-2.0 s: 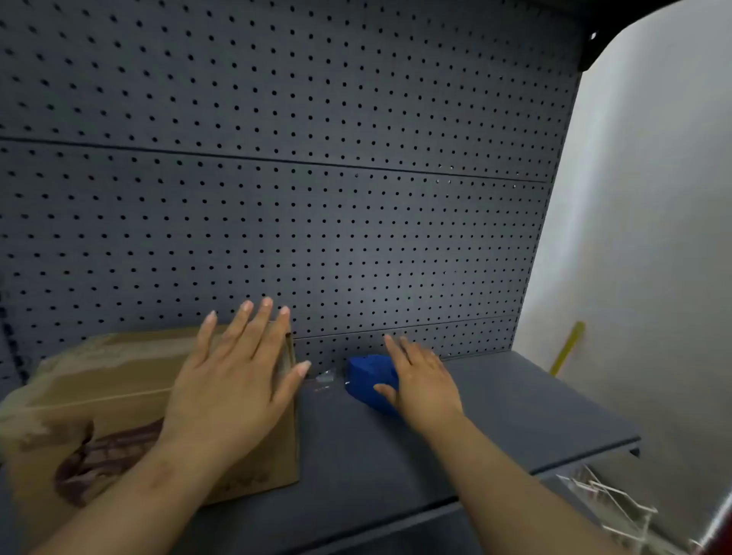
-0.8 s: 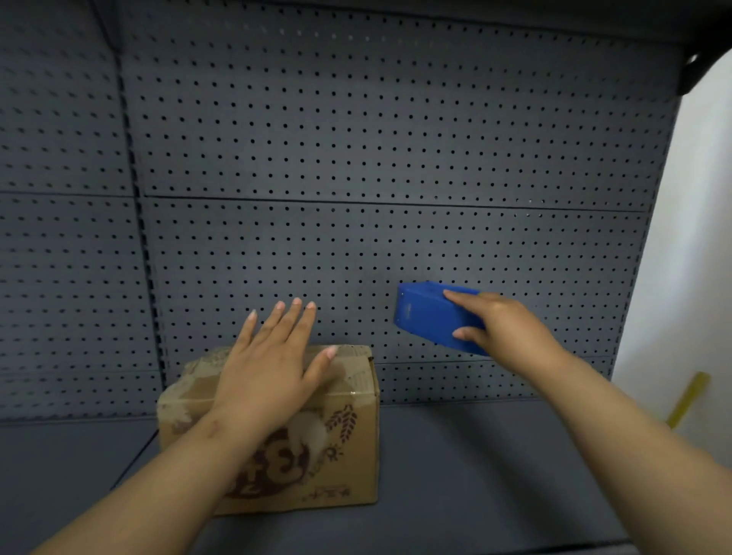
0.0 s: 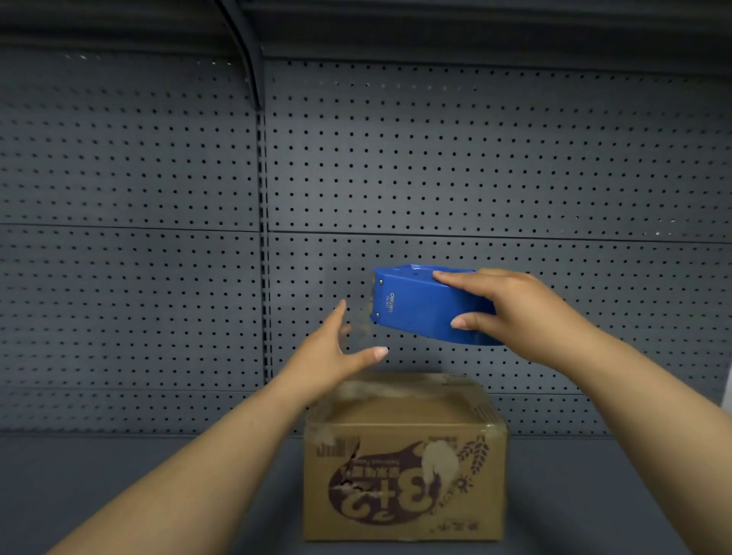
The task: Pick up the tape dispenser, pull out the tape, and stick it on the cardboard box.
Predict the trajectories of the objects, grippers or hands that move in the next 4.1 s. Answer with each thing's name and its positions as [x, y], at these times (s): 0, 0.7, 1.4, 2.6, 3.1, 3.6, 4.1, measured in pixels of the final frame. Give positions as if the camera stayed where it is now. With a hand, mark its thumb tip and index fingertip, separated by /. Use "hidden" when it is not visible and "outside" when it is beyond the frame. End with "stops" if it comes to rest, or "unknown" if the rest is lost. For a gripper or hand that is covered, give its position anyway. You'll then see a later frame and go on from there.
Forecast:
blue tape dispenser: [432, 303] [442, 335] [435, 338] [417, 365] [415, 367] [423, 364] [467, 361]
left hand: [390, 345]/[347, 293] [343, 330]/[346, 337] [340, 350]/[333, 362] [332, 392]/[307, 395] [366, 380]/[361, 360] [370, 386]/[365, 367] [365, 387]/[362, 370]
right hand: [449, 310]/[430, 261] [455, 338]/[429, 294] [446, 359]/[416, 301] [420, 380]/[390, 334] [417, 376]/[387, 336] [446, 366]/[393, 341] [497, 362]/[440, 338]

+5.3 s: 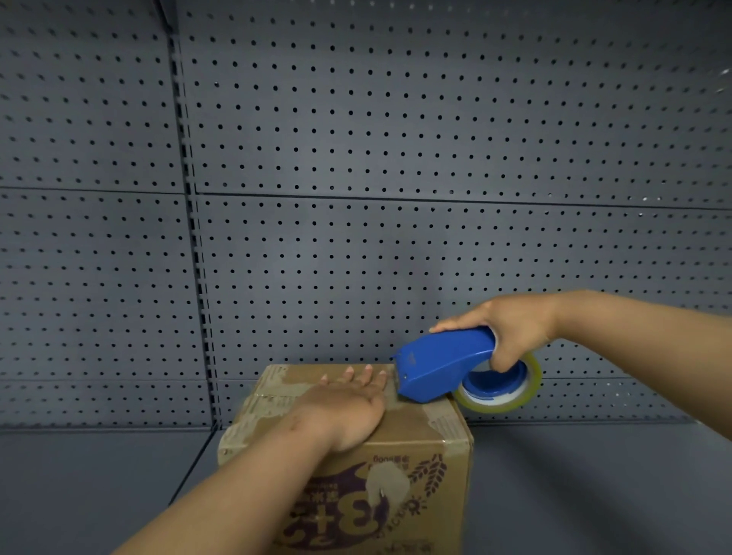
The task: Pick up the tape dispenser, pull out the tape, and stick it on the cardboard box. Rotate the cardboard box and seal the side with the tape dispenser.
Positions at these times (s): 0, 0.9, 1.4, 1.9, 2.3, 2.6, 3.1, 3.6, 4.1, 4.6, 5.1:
blue tape dispenser: [455, 363] [531, 380] [518, 418] [505, 337] [493, 324] [475, 315] [418, 304] [374, 298] [343, 308] [333, 313] [335, 323]
printed cardboard box: [349, 460] [349, 460] [349, 460] [361, 468] [376, 487] [389, 483] [320, 462] [347, 446] [342, 476] stops
left hand: [381, 386]/[386, 366] [382, 384]/[388, 366] [384, 385]/[391, 364] [398, 399]/[413, 377] [405, 411]/[388, 384] [402, 419]/[396, 389] [302, 410]/[325, 381] [325, 379]/[345, 365] [267, 279]/[308, 298] [256, 283]/[293, 306] [272, 318]/[279, 319]
right hand: [492, 362]/[426, 334] [566, 380]/[492, 353] [540, 406]/[484, 391] [520, 339]/[482, 292] [506, 331]/[475, 273] [488, 327]/[465, 263] [433, 324]/[417, 254] [399, 322]/[374, 249] [364, 333]/[338, 259] [359, 341]/[328, 263] [360, 351]/[331, 268]

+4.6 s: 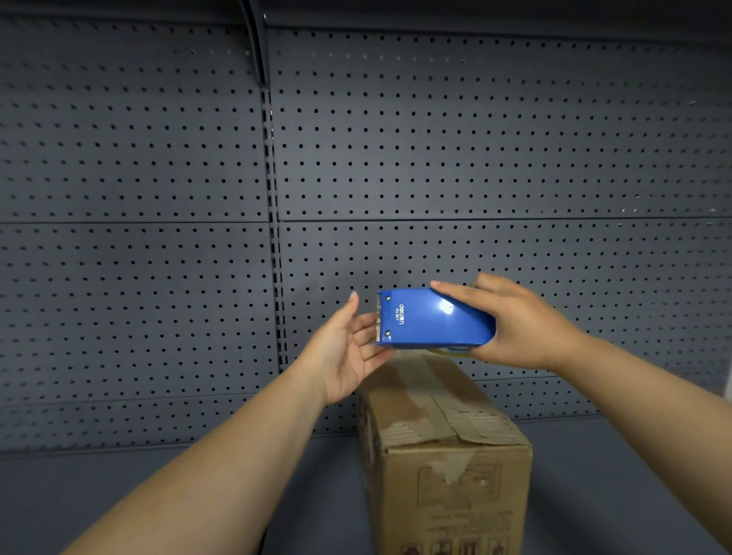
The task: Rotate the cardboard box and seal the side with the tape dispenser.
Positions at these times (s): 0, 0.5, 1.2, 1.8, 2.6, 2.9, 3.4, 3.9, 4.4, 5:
blue tape dispenser: [435, 318] [442, 326] [563, 365] [620, 420] [590, 428] [584, 426] [591, 428] [615, 444] [593, 431] [571, 407]
left hand: [363, 296]/[387, 315] [377, 326]/[385, 326] [362, 371]/[361, 376] [384, 421]/[393, 447] [387, 432]/[379, 460] [421, 412]/[391, 394] [499, 459]/[481, 407] [505, 455]/[478, 412] [510, 465]/[492, 411] [476, 457]/[468, 426]
right hand: [456, 341]/[432, 275] [462, 349]/[440, 279] [592, 393]/[562, 317] [657, 449]/[605, 368] [622, 449]/[574, 378] [614, 442]/[562, 375] [618, 449]/[574, 380] [647, 464]/[590, 398] [610, 415]/[531, 398] [577, 413]/[533, 360]

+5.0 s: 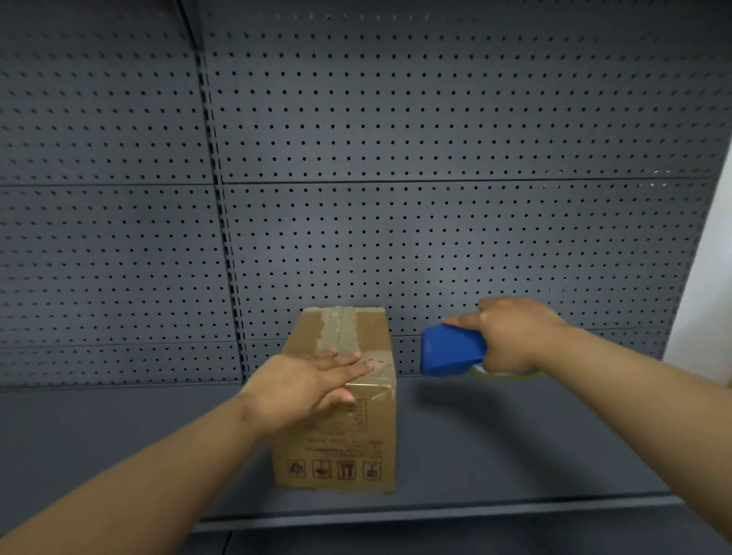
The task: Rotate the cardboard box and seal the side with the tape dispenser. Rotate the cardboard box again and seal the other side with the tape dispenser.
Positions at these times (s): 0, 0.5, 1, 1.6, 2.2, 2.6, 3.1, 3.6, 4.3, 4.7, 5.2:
blue tape dispenser: [460, 349] [468, 332] [488, 297] [464, 292] [398, 284] [372, 287] [381, 297] [415, 299] [446, 333] [487, 360] [483, 367]
printed cardboard box: [337, 400] [329, 404] [369, 412] [346, 407] [361, 380] [359, 402] stops
left hand: [356, 384]/[368, 364] [427, 378]/[366, 356] [352, 396]/[358, 360] [322, 327]/[287, 326] [333, 326]/[332, 308] [304, 261]/[334, 283] [317, 270]/[341, 288] [358, 287]/[371, 295] [320, 317]/[321, 328] [292, 349]/[288, 362] [302, 360]/[293, 380]
right hand: [463, 354]/[434, 309] [477, 333]/[448, 285] [499, 309]/[481, 245] [471, 302]/[460, 243] [412, 305]/[394, 245] [396, 306]/[364, 251] [404, 318]/[372, 257] [439, 329]/[408, 251] [461, 367]/[435, 280] [513, 392]/[471, 312] [510, 381]/[472, 317]

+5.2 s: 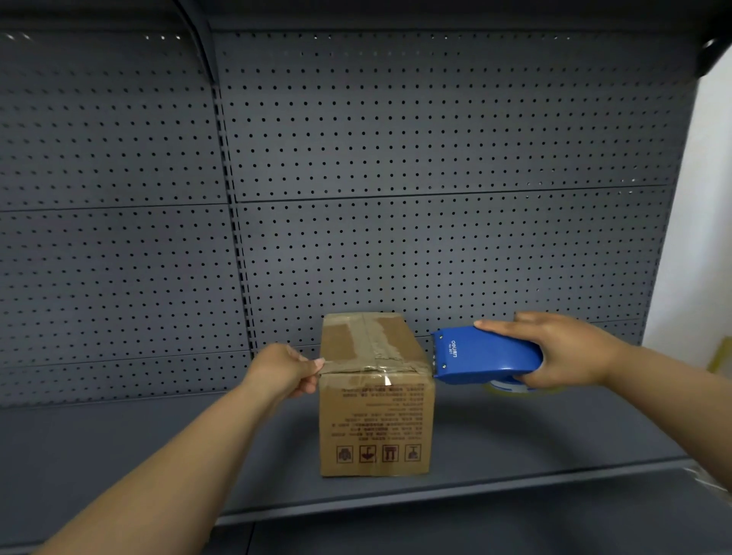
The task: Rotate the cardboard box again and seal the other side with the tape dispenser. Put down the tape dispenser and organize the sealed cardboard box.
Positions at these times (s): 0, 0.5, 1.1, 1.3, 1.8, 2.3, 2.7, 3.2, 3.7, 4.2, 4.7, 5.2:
blue tape dispenser: [486, 356] [469, 342] [462, 325] [459, 327] [460, 326] [472, 335] [481, 360] [443, 340] [453, 355] [443, 354] stops
printed cardboard box: [375, 395] [375, 395] [375, 395] [375, 395] [375, 395] [375, 395] [375, 395] [375, 395] [375, 395] [338, 405] [320, 406] [333, 395]
left hand: [323, 360]/[317, 377] [312, 353]/[310, 356] [385, 379]/[402, 345] [384, 379]/[401, 346] [382, 379]/[402, 347] [388, 378]/[407, 351] [385, 377]/[405, 350] [385, 377]/[405, 348] [383, 377]/[404, 350] [330, 391]/[358, 368] [268, 382]/[309, 364] [274, 351]/[267, 346]
right hand: [509, 367]/[474, 313] [497, 371]/[469, 318] [503, 380]/[470, 326] [508, 380]/[472, 326] [517, 381]/[476, 323] [523, 372]/[466, 333] [520, 365]/[461, 364] [453, 374]/[449, 342] [460, 395]/[455, 366] [446, 323]/[452, 301] [368, 320]/[370, 308] [385, 322]/[400, 347]

